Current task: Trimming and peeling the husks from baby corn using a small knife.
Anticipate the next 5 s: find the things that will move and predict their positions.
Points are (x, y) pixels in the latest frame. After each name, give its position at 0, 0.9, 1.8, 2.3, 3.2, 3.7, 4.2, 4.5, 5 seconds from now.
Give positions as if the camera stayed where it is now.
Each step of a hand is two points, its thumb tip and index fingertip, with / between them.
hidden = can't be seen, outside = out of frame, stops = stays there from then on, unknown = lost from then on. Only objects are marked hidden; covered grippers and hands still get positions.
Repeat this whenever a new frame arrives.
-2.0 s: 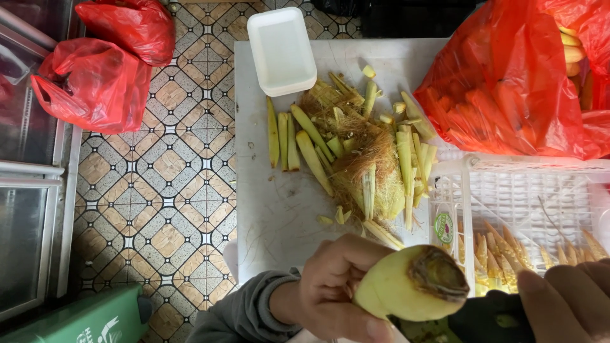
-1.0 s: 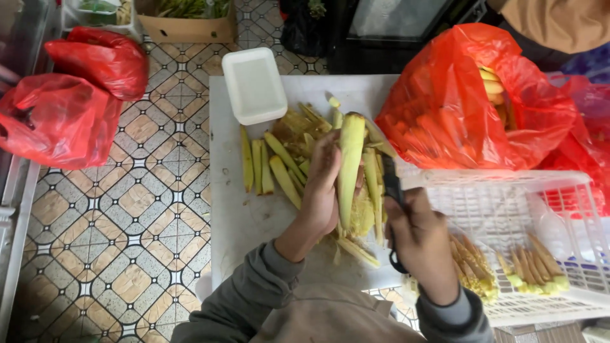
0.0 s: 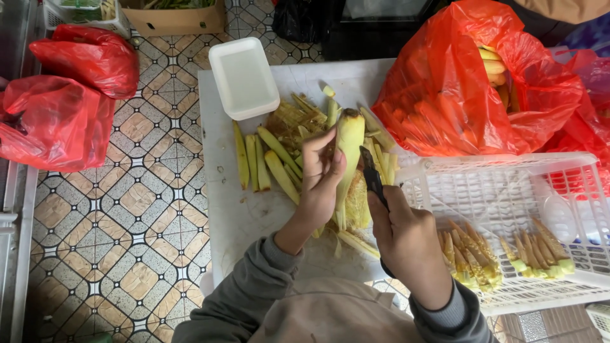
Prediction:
baby corn ear: (347, 160) (336, 148) (316, 124) (374, 159) (380, 164) (372, 172) (366, 170) (357, 170) (332, 164)
black utility knife: (374, 183) (359, 197) (344, 232) (435, 184) (413, 172) (419, 161) (408, 164) (423, 167) (450, 167)
pale green corn husk: hidden hidden hidden hidden hidden (388, 205) (375, 215) (378, 205) (393, 195)
left hand: (340, 158)/(336, 133) (327, 142)/(325, 122) (296, 116)/(304, 101) (358, 159)/(369, 142) (369, 171)/(374, 146) (375, 184)/(371, 155) (374, 183)/(361, 151) (356, 168)/(357, 148) (317, 150)/(332, 135)
right hand: (373, 203)/(380, 205) (359, 218)/(369, 222) (352, 245)/(359, 248) (377, 183)/(392, 164) (382, 172)/(394, 169) (393, 177)/(397, 173) (382, 182)/(385, 178) (392, 183)/(394, 174) (408, 176)/(416, 168)

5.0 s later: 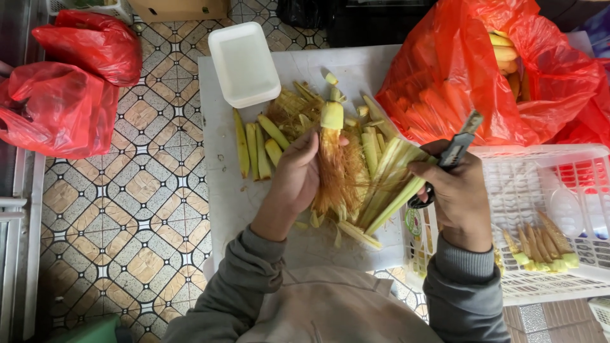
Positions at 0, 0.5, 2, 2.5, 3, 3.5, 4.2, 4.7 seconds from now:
baby corn ear: (331, 151) (317, 133) (355, 142) (362, 152) (361, 160) (378, 163) (400, 160) (397, 152)
black utility knife: (452, 155) (396, 156) (412, 147) (425, 168) (423, 173) (423, 156) (459, 159) (453, 157)
pale green corn husk: (393, 183) (370, 174) (366, 192) stops
left hand: (316, 136)/(332, 121) (316, 125)/(318, 105) (355, 151)/(361, 121) (365, 153)/(378, 121) (357, 158)/(366, 134) (383, 188)/(367, 141) (378, 165)/(372, 145) (359, 145)/(356, 129)
right hand: (409, 164)/(418, 156) (354, 159)/(367, 145) (368, 151)/(374, 132) (379, 150)/(386, 150) (392, 160)/(396, 135) (379, 157)/(386, 133) (412, 160)/(421, 133) (405, 154)/(427, 132)

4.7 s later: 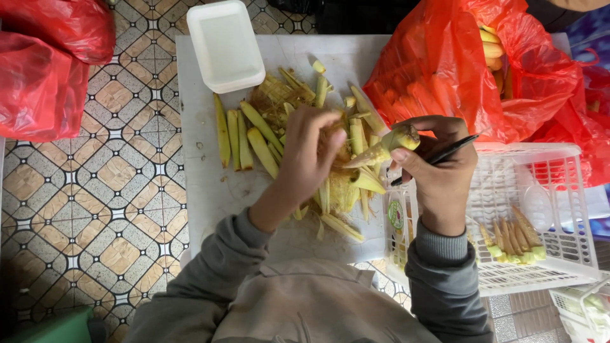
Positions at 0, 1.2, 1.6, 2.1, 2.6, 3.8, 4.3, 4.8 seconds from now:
baby corn ear: (386, 148) (394, 145) (393, 145) (401, 144) (412, 142) (395, 138) (418, 138) (390, 145)
black utility knife: (442, 155) (454, 151) (451, 152) (478, 146) (491, 141) (471, 139) (491, 145) (462, 162)
left hand: (348, 139)/(345, 122) (394, 156)/(388, 144) (387, 151)/(386, 154) (326, 137)/(317, 117) (351, 171)/(356, 166) (390, 166)/(388, 158) (315, 135)/(337, 153) (385, 174)/(378, 150)
right hand: (394, 150)/(417, 128) (395, 139)/(427, 134) (394, 142)/(425, 137) (425, 133)/(445, 132) (445, 126)/(460, 129) (425, 127)/(440, 120) (458, 125)/(467, 134) (401, 157)/(417, 125)

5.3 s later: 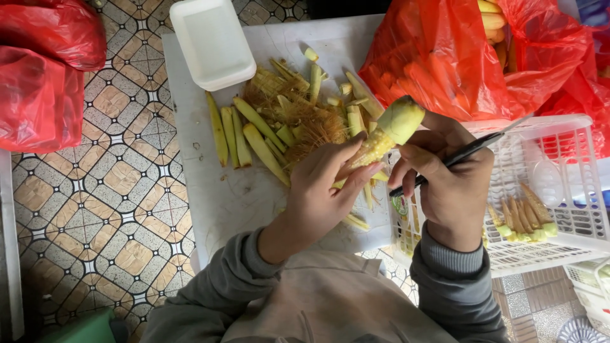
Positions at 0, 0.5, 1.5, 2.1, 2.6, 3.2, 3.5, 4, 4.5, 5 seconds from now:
baby corn ear: (384, 136) (369, 141) (364, 145) (379, 162) (381, 165) (379, 165) (374, 162) (377, 164) (371, 156) (374, 165)
black utility knife: (462, 153) (426, 142) (483, 159) (455, 187) (443, 215) (441, 215) (459, 208) (441, 203) (444, 188) (450, 142)
left hand: (377, 171)/(366, 142) (368, 159)/(377, 147) (362, 169)/(355, 158) (374, 196)/(364, 170) (380, 199)/(362, 172) (380, 199)/(360, 172) (377, 197)/(358, 169) (385, 200)/(363, 168) (377, 187)/(356, 164) (358, 168)/(354, 186)
right hand: (402, 150)/(408, 121) (426, 157)/(437, 145) (433, 151)/(427, 168) (408, 173)/(413, 179) (393, 184)/(399, 183) (395, 179)/(404, 186) (406, 175)/(412, 185) (397, 173)/(401, 181) (404, 165)/(407, 175) (397, 159)/(396, 110)

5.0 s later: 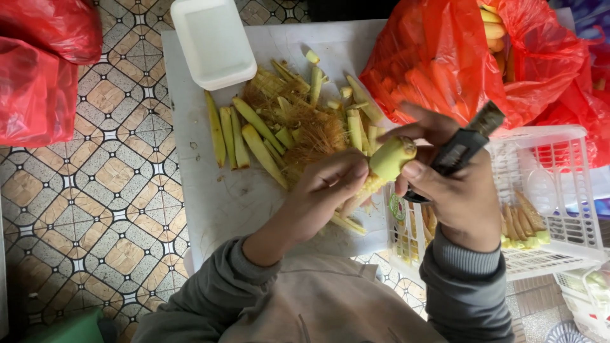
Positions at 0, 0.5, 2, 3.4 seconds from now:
baby corn ear: (379, 171) (398, 151) (378, 140) (357, 142)
black utility knife: (457, 151) (490, 124) (403, 165) (385, 167)
left hand: (364, 175)/(359, 192) (352, 169)/(353, 152) (374, 157)/(365, 148) (345, 151)/(349, 153)
right hand: (404, 166)/(402, 117) (436, 128)/(444, 125) (406, 186)/(412, 172) (391, 189)/(394, 169)

